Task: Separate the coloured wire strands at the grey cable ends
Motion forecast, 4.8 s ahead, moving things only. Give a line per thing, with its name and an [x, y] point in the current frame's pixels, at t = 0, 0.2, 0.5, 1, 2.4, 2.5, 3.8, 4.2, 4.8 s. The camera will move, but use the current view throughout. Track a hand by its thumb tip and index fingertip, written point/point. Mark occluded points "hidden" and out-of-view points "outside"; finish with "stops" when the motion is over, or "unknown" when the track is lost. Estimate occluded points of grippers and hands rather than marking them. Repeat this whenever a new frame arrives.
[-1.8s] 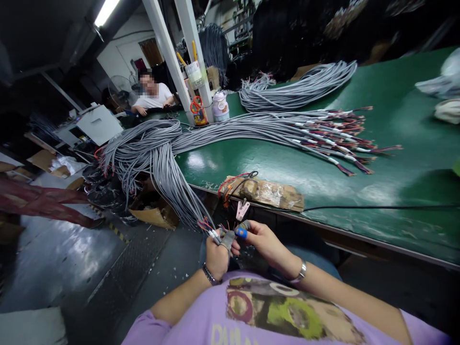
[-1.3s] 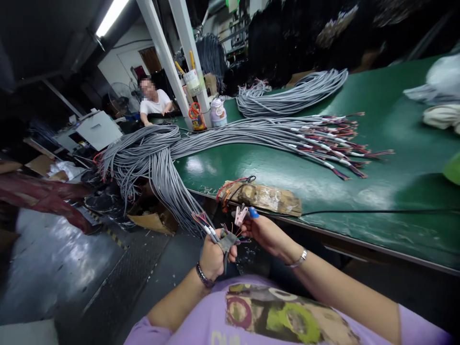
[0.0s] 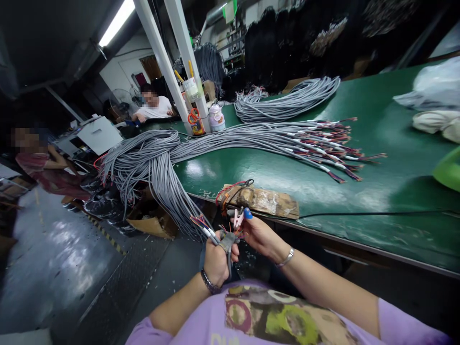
bunch of grey cables with coloured wire ends: [212, 236] [213, 236] [210, 240] [211, 235] [211, 237] [212, 235] [218, 248] [209, 242] [212, 245]
left hand: [234, 233]/[232, 242] [234, 233]/[233, 243] [232, 237]/[232, 245] [232, 230]/[231, 241] [232, 235]/[233, 242] [234, 233]/[234, 241] [238, 243]/[237, 252] [226, 235]/[229, 245] [232, 239]/[233, 251]
right hand: [243, 210]/[235, 218] [242, 208]/[236, 216] [246, 208]/[237, 216] [242, 211]/[238, 217] [241, 212]/[237, 220] [240, 211]/[237, 221] [236, 238]/[240, 242] [235, 238]/[242, 244] [232, 236]/[235, 242]

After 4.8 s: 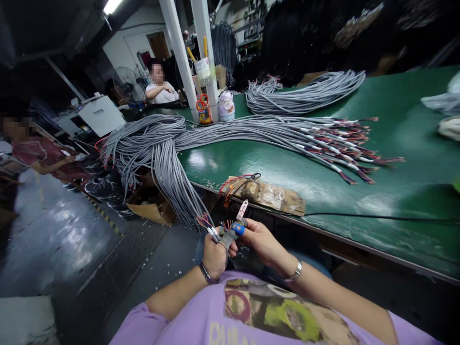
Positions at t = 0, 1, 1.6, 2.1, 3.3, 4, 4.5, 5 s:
bunch of grey cables with coloured wire ends: [213, 234] [214, 224] [212, 231] [215, 225] [214, 235] [210, 224] [205, 228] [204, 227]
left hand: [233, 229]/[233, 241] [236, 221]/[235, 229] [234, 227]/[231, 234] [235, 220]/[233, 228] [238, 234]/[238, 237] [234, 222]/[233, 223] [228, 227]/[227, 227] [228, 226]/[227, 227]
right hand: [235, 227]/[236, 232] [251, 203]/[239, 212] [250, 203]/[242, 212] [248, 203]/[239, 212] [240, 224]/[243, 232] [248, 202]/[237, 210] [251, 204]/[242, 213] [258, 216]/[254, 220]

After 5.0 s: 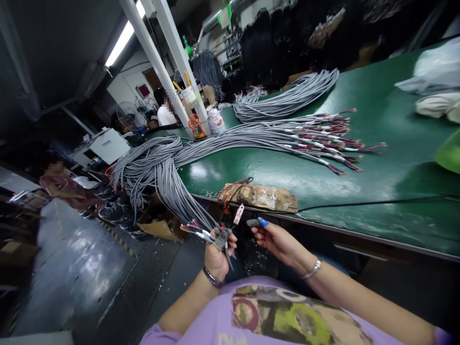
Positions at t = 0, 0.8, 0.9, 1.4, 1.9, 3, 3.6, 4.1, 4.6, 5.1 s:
bunch of grey cables with coloured wire ends: [206, 236] [215, 239] [217, 238] [214, 247] [219, 240] [230, 245] [231, 260] [198, 247] [221, 244] [218, 244]
left hand: [227, 232]/[228, 234] [234, 231]/[233, 230] [236, 232]/[235, 230] [234, 240]/[234, 237] [238, 233]/[238, 232] [253, 246]/[251, 235] [252, 271]/[251, 252] [212, 242]/[217, 238] [237, 241]/[241, 240] [238, 243]/[236, 249]
right hand: [258, 220]/[254, 224] [243, 206]/[235, 215] [244, 207]/[234, 215] [243, 208]/[237, 215] [243, 207]/[236, 216] [263, 242]/[258, 237] [245, 256]/[242, 256] [236, 256]/[239, 258] [236, 256]/[239, 260] [230, 241]/[233, 242]

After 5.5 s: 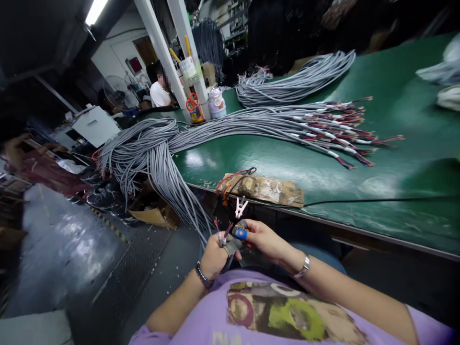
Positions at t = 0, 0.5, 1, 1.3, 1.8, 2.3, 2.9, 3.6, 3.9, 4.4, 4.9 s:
bunch of grey cables with coloured wire ends: [220, 239] [213, 234] [217, 232] [217, 233] [215, 233] [216, 235] [219, 236] [211, 230] [213, 220] [220, 216] [217, 227]
left hand: [243, 240]/[239, 252] [230, 230]/[234, 240] [239, 232]/[236, 241] [240, 232]/[236, 244] [236, 232]/[234, 243] [238, 233]/[236, 244] [241, 236]/[238, 248] [233, 232]/[230, 241] [234, 227]/[231, 234] [242, 225]/[237, 233] [241, 232]/[237, 240]
right hand: [234, 232]/[238, 236] [235, 228]/[242, 233] [233, 228]/[235, 230] [233, 226]/[237, 231] [236, 228]/[239, 232] [236, 228]/[240, 234] [234, 230]/[236, 235] [250, 208]/[244, 220] [245, 199]/[236, 210] [245, 197]/[241, 210] [244, 201]/[239, 209]

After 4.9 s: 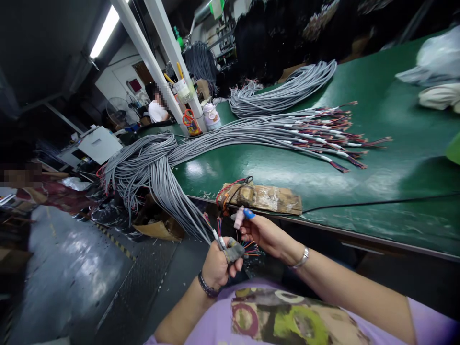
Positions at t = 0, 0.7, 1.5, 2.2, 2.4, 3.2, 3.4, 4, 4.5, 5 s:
left hand: [243, 244]/[239, 252] [240, 235]/[237, 242] [236, 235]/[236, 243] [239, 238]/[238, 247] [236, 241]/[238, 249] [238, 235]/[238, 244] [235, 237]/[237, 246] [235, 234]/[234, 241] stops

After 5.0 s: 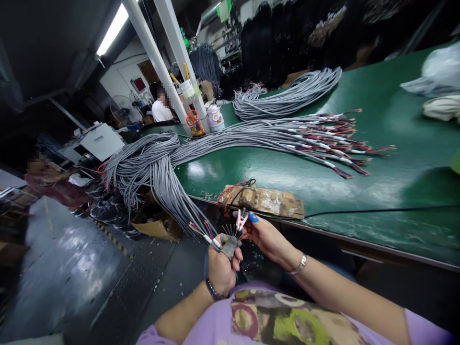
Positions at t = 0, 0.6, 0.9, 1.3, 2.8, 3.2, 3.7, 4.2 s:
bunch of grey cables with coloured wire ends: [213, 241] [215, 242] [217, 250] [233, 253] [212, 247] [214, 246] [212, 241] [217, 237]
left hand: [235, 237]/[234, 245] [236, 237]/[236, 246] [236, 244]/[237, 251] [254, 255]/[249, 267] [230, 240]/[232, 248] [231, 240]/[234, 247] [235, 242]/[237, 248] [240, 239]/[240, 245]
right hand: [247, 213]/[240, 221] [246, 210]/[238, 218] [247, 220]/[241, 236] [239, 247]/[245, 251] [234, 239]/[238, 242] [236, 234]/[242, 240] [244, 217]/[242, 228] [245, 211]/[237, 220]

